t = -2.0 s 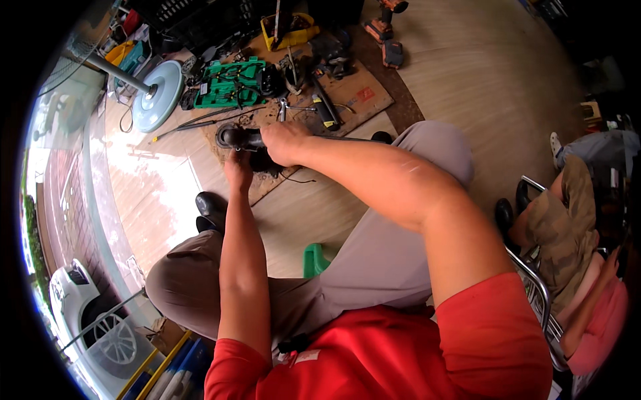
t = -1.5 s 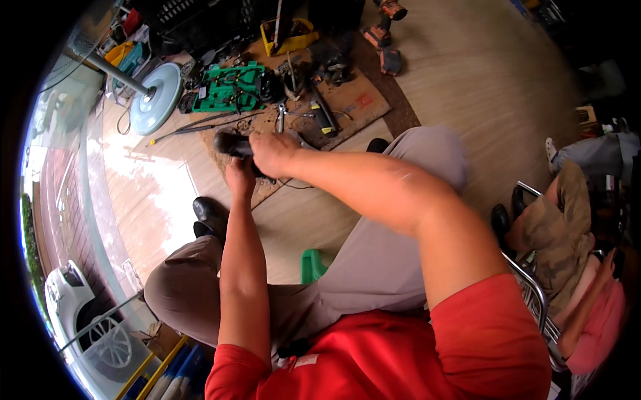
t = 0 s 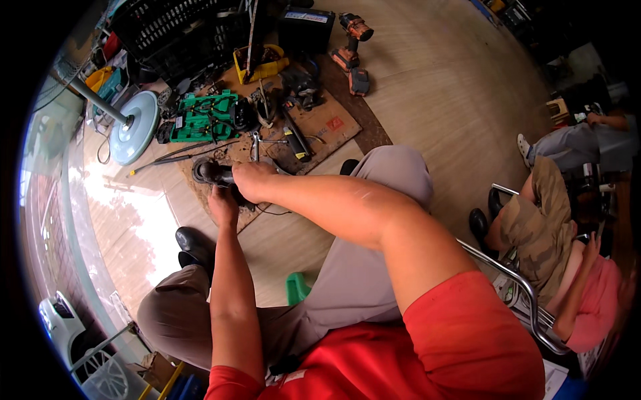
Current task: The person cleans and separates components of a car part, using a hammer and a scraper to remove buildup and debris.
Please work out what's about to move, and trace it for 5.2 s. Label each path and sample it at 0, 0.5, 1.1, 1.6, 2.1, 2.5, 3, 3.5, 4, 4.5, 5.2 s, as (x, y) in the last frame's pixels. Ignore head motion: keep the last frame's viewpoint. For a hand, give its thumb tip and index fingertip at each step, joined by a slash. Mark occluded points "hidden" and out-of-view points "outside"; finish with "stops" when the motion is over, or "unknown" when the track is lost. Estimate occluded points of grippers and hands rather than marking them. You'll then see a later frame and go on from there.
ball-peen hammer with black handle: (224, 175) (220, 173) (223, 174) (230, 175) (236, 166) (240, 166) (247, 158) (224, 170) (229, 169) (231, 165) (238, 154)
right hand: (244, 180)/(243, 175) (240, 178)/(239, 172) (243, 180)/(241, 173) (250, 183)/(248, 177) (255, 175)/(253, 171) (259, 176)/(258, 172) (266, 170)/(265, 165) (239, 179)/(243, 170) (244, 173)/(245, 168) (250, 172)/(249, 168) (256, 166)/(257, 159)

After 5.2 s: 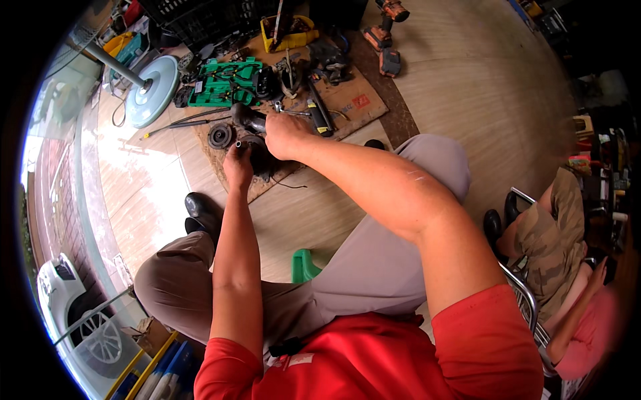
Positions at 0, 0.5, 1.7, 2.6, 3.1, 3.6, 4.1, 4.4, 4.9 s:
ball-peen hammer with black handle: (256, 122) (248, 132) (250, 142) (248, 143) (251, 145) (252, 145) (251, 136) (255, 139) (241, 147)
right hand: (274, 135)/(276, 129) (267, 141)/(269, 135) (271, 146)/(270, 141) (270, 150)/(268, 143) (271, 149)/(271, 144) (274, 150)/(273, 143) (270, 143)/(270, 139) (274, 146)/(274, 141) (259, 153)/(261, 146)

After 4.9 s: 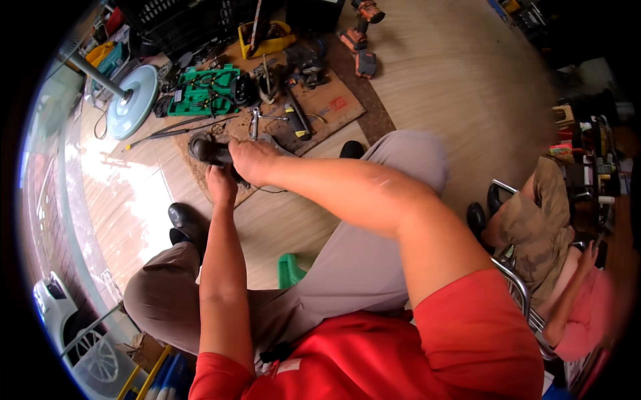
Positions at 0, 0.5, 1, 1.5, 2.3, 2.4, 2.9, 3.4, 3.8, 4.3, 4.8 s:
ball-peen hammer with black handle: (221, 154) (225, 153) (225, 148) (230, 134) (220, 147) (219, 145) (228, 146) (243, 126) (243, 132) (233, 139) (224, 143)
small metal socket: (216, 160) (217, 160) (219, 161) (211, 159) (219, 160) (220, 160) (222, 158) (203, 165) (221, 155) (225, 152) hidden
left hand: (229, 164)/(227, 161) (228, 164)/(227, 160) (227, 161)/(225, 159) (220, 160)/(217, 156) (226, 159)/(223, 158) (226, 158)/(223, 159) (227, 158)/(224, 158) (211, 161)/(210, 159) (231, 157)/(226, 153) stops
right hand: (239, 159)/(241, 152) (245, 161)/(245, 152) (246, 158)/(244, 149) (246, 149)/(249, 140) (238, 151)/(239, 144) (238, 149)/(238, 145) (243, 150)/(245, 144) (249, 140)/(258, 127) (250, 146)/(259, 132) (245, 151)/(252, 140) (241, 153)/(245, 144)

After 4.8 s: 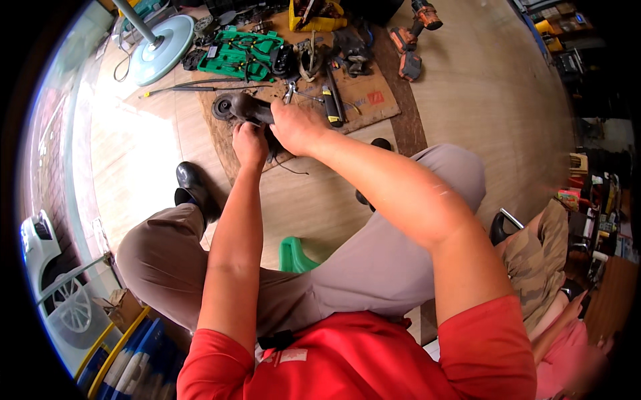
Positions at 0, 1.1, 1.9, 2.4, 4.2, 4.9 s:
ball-peen hammer with black handle: (261, 111) (269, 100) (267, 105) (258, 110) (256, 111) (260, 105)
small metal socket: hidden (236, 121) (252, 126) (252, 125) hidden hidden

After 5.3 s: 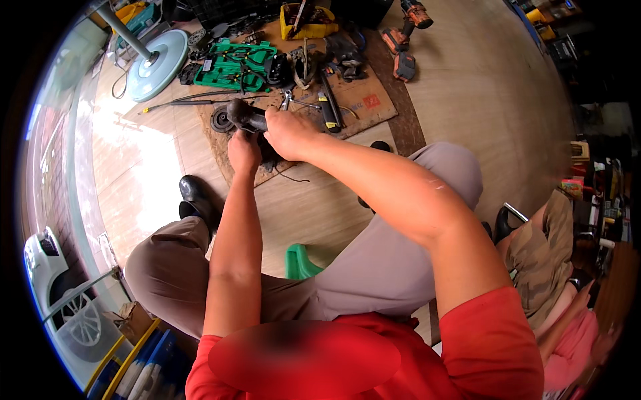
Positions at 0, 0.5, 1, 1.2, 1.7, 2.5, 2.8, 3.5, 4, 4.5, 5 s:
ball-peen hammer with black handle: (256, 119) (256, 116) (257, 121) (259, 119) (262, 118) (258, 133) (249, 125) (258, 119) (249, 124) (256, 123) (264, 123)
small metal socket: hidden hidden hidden (249, 130) (226, 140) (248, 144) (247, 141) (239, 135) hidden hidden hidden
left hand: (256, 133)/(252, 132) (257, 134)/(252, 133) (259, 134)/(254, 133) (257, 134)/(251, 131) (241, 140)/(237, 135) (255, 144)/(250, 146) (255, 144)/(250, 146) (249, 137)/(247, 135) (253, 136)/(247, 138) (259, 138)/(256, 136) (260, 135)/(255, 133)

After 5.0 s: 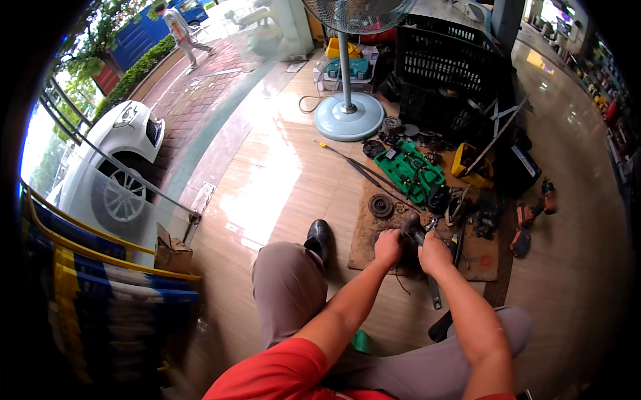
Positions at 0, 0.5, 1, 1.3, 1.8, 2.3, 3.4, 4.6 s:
ball-peen hammer with black handle: (419, 235) (419, 237) (422, 235) (421, 226) (422, 224) (414, 227) (424, 233) (433, 268)
small metal socket: hidden hidden (401, 234) (397, 233) (399, 231) (399, 231) (402, 233) (396, 191)
left hand: (404, 239)/(402, 235) (403, 239)/(400, 235) (404, 239)/(400, 236) (403, 239)/(399, 235) (404, 236)/(398, 235) (402, 238)/(397, 235) (404, 242)/(402, 237) (392, 197)/(391, 192)
right hand: (420, 249)/(432, 240) (420, 249)/(429, 243) (422, 248)/(431, 243) (420, 240)/(430, 237) (421, 235)/(431, 233) (414, 242)/(424, 238) (425, 248)/(434, 244) (426, 275)/(436, 274)

